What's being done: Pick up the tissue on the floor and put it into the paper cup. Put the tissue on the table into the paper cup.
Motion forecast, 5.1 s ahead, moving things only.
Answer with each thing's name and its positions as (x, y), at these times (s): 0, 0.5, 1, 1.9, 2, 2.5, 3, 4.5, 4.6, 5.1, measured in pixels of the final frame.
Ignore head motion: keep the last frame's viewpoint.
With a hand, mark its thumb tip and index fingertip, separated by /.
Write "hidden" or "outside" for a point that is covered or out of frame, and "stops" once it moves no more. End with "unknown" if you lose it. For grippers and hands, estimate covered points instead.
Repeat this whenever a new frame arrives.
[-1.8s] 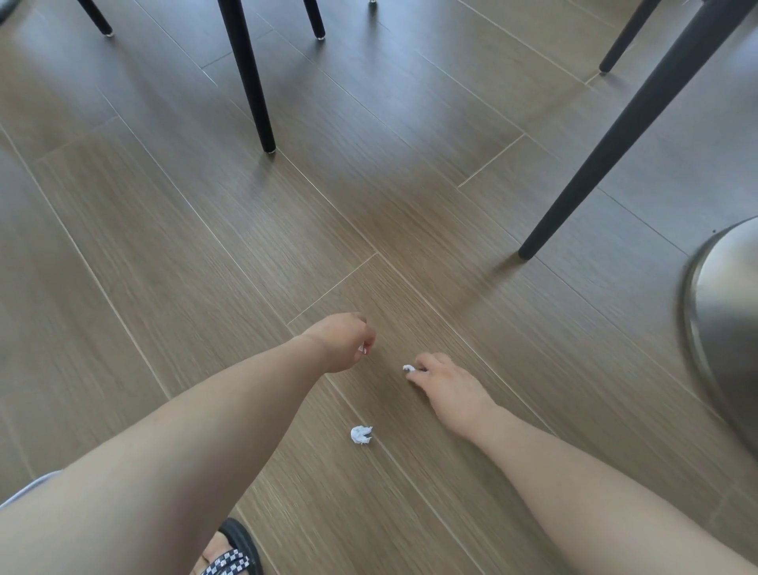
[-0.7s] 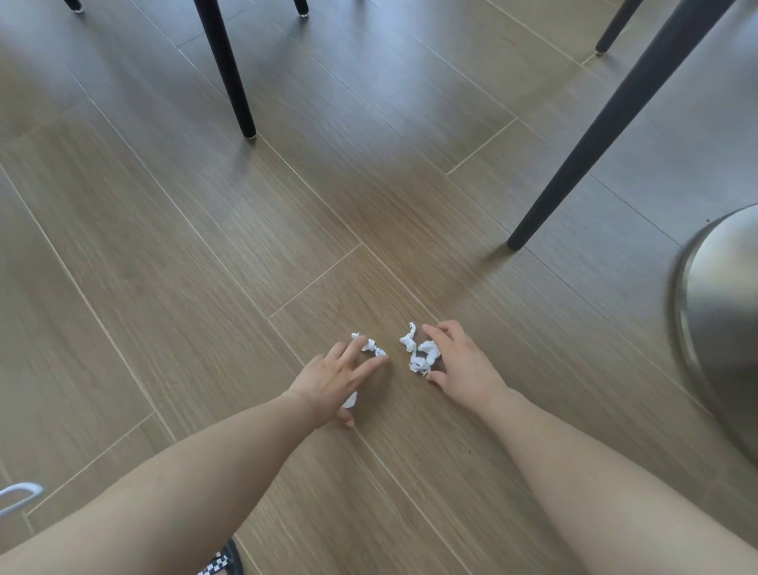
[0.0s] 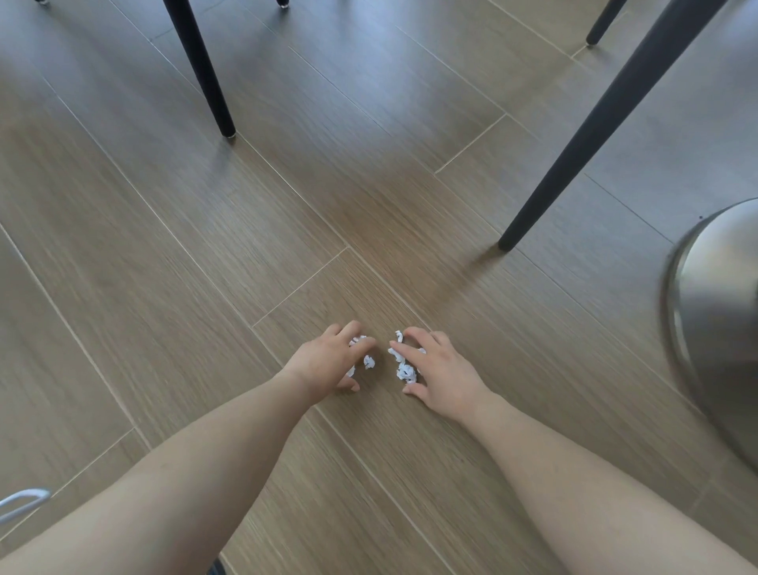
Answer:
crumpled white tissue pieces: (361, 357) (377, 387) (375, 357) hidden hidden hidden hidden hidden hidden hidden
crumpled white tissue wad: (404, 364) (409, 374) (411, 370) (411, 360) (416, 345) hidden hidden hidden hidden hidden
left hand: (360, 381)/(374, 338) (355, 372)/(371, 374) (371, 380)/(386, 355) (343, 349)/(365, 352) (340, 328)/(360, 331) unknown
right hand: (404, 385)/(392, 337) (417, 372)/(405, 361) (403, 391)/(409, 341) (414, 360)/(409, 356) (419, 344)/(413, 340) unknown

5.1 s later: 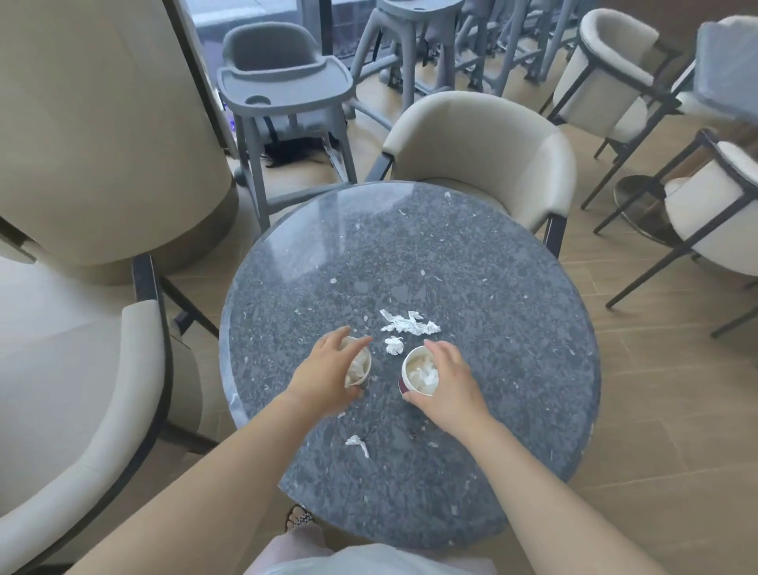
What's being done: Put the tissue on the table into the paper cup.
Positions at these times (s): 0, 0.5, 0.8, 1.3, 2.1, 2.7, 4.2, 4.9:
stack of red paper cups: (355, 365) (345, 365) (345, 365) (345, 365) (368, 335) (371, 316) (371, 329) (371, 329)
long twisted white tissue: (410, 324) (410, 324) (410, 324) (410, 324) (410, 324) (389, 322) (400, 348) (406, 329)
small white tissue strip: (356, 445) (356, 445) (355, 443) (348, 360) hidden hidden hidden hidden
left hand: (362, 387)/(369, 332) (319, 412)/(304, 353) (303, 440)/(302, 382) (315, 402)/(323, 353) (375, 348)/(372, 304) (381, 327)/(370, 291) (381, 342)/(380, 334) (399, 327)/(406, 320)
right hand: (404, 390)/(427, 339) (350, 407)/(350, 383) (347, 445)/(342, 426) (352, 362)/(345, 355) (442, 318)/(434, 308) (396, 351)/(383, 328) (429, 334)/(408, 321) (417, 342)/(414, 321)

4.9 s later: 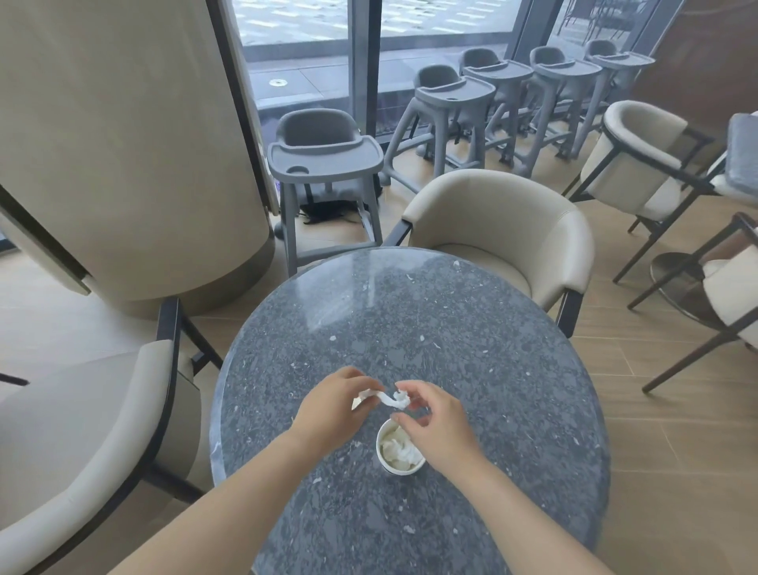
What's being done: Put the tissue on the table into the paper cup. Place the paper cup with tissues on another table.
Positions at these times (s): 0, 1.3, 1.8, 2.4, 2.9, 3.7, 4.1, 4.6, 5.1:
stack of red paper cups: (347, 394) (347, 394) (347, 394) (347, 394) (347, 394) (354, 401) (369, 418) (406, 462) outside
stack of red paper cups: (399, 447) (399, 447) (399, 447) (404, 431) (403, 408) (400, 406) (408, 413) (455, 476) outside
long twisted white tissue: (386, 398) (403, 435) (405, 441) (405, 427) (400, 406) (398, 401) (409, 391) (469, 447) outside
left hand: (377, 396)/(386, 389) (399, 433)/(406, 414) (388, 439)/(403, 411) (384, 422)/(399, 398) (379, 408)/(387, 386) (344, 427)/(366, 388) (351, 455)/(373, 430) (395, 458)/(422, 446) outside
right hand: (393, 414)/(391, 391) (407, 442)/(405, 433) (419, 438)/(406, 428) (419, 430)/(409, 421) (416, 410)/(406, 408) (413, 430)/(398, 421) (415, 422)/(407, 412) (458, 496)/(456, 469) outside

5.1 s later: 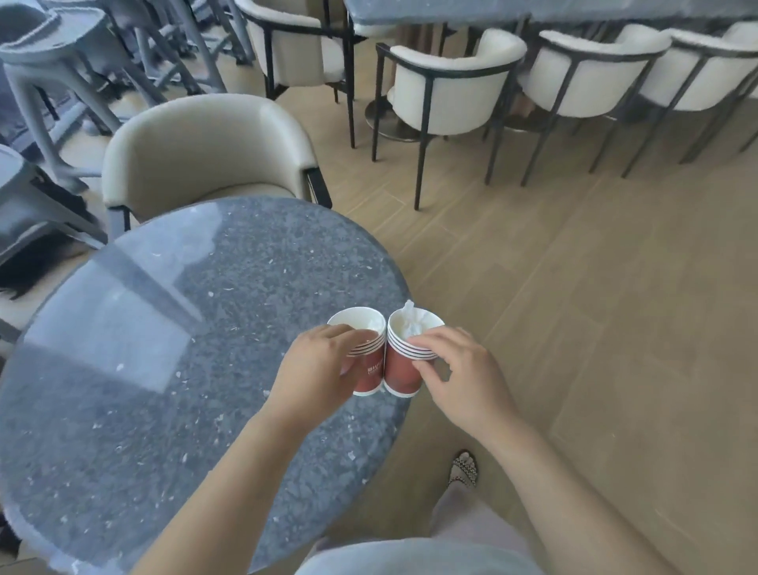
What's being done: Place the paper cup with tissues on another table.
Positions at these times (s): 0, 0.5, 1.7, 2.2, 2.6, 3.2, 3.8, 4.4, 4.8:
stack of red paper cups: (360, 350) (588, 260) outside outside outside (654, 368) (600, 391) (595, 390) (594, 390)
stack of red paper cups: (410, 351) (623, 272) outside outside outside (672, 365) (619, 391) (620, 401) (620, 401)
long twisted white tissue: (412, 322) (630, 247) outside outside outside (674, 361) (620, 389) (621, 400) (621, 400)
left hand: (358, 358)/(374, 337) (577, 263)/(595, 253) outside outside outside (666, 364)/(664, 364) (610, 389)/(609, 390) (597, 406)/(600, 404) (596, 409)/(603, 402)
right hand: (419, 365)/(408, 344) (630, 287)/(626, 268) outside outside outside (674, 378)/(673, 374) (623, 400)/(624, 399) (620, 423)/(621, 418) (611, 437)/(613, 435)

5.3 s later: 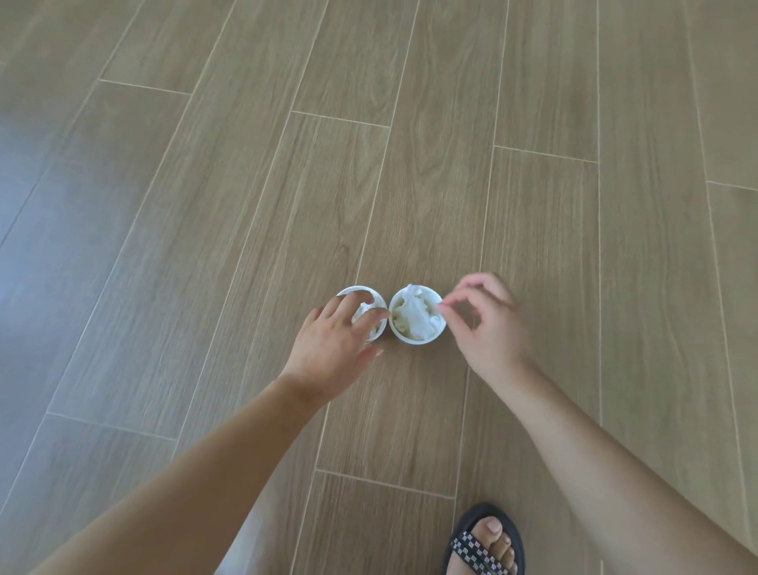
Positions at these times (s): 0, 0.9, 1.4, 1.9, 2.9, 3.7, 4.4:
stack of red paper cups: (360, 312) (360, 313) (362, 311) (248, 115) hidden hidden hidden
stack of red paper cups: (417, 314) (417, 314) (417, 314) (385, 117) hidden hidden hidden
long twisted white tissue: (415, 312) (415, 312) (413, 307) (376, 44) hidden hidden hidden
left hand: (380, 347)/(383, 310) (348, 337)/(375, 318) (348, 339)/(367, 326) (213, 158)/(292, 122) unknown
right hand: (440, 305)/(448, 308) (443, 316)/(424, 295) (426, 352)/(421, 340) (434, 243)/(415, 199) unknown

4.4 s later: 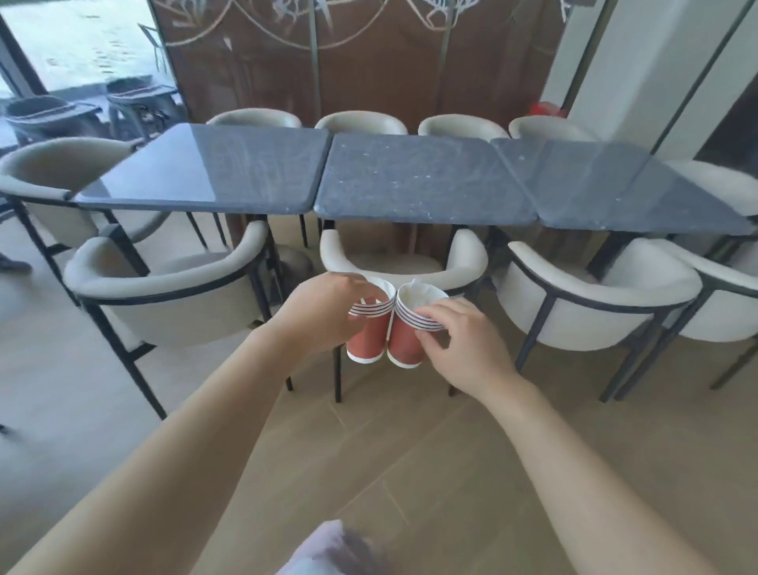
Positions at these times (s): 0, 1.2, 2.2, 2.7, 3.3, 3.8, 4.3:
stack of red paper cups: (370, 320) outside outside outside outside outside outside
stack of red paper cups: (415, 324) outside outside outside outside outside outside
long twisted white tissue: (418, 295) outside outside outside outside outside outside
left hand: (356, 308)/(385, 299) outside outside outside outside outside outside
right hand: (421, 331)/(415, 314) outside outside outside outside outside outside

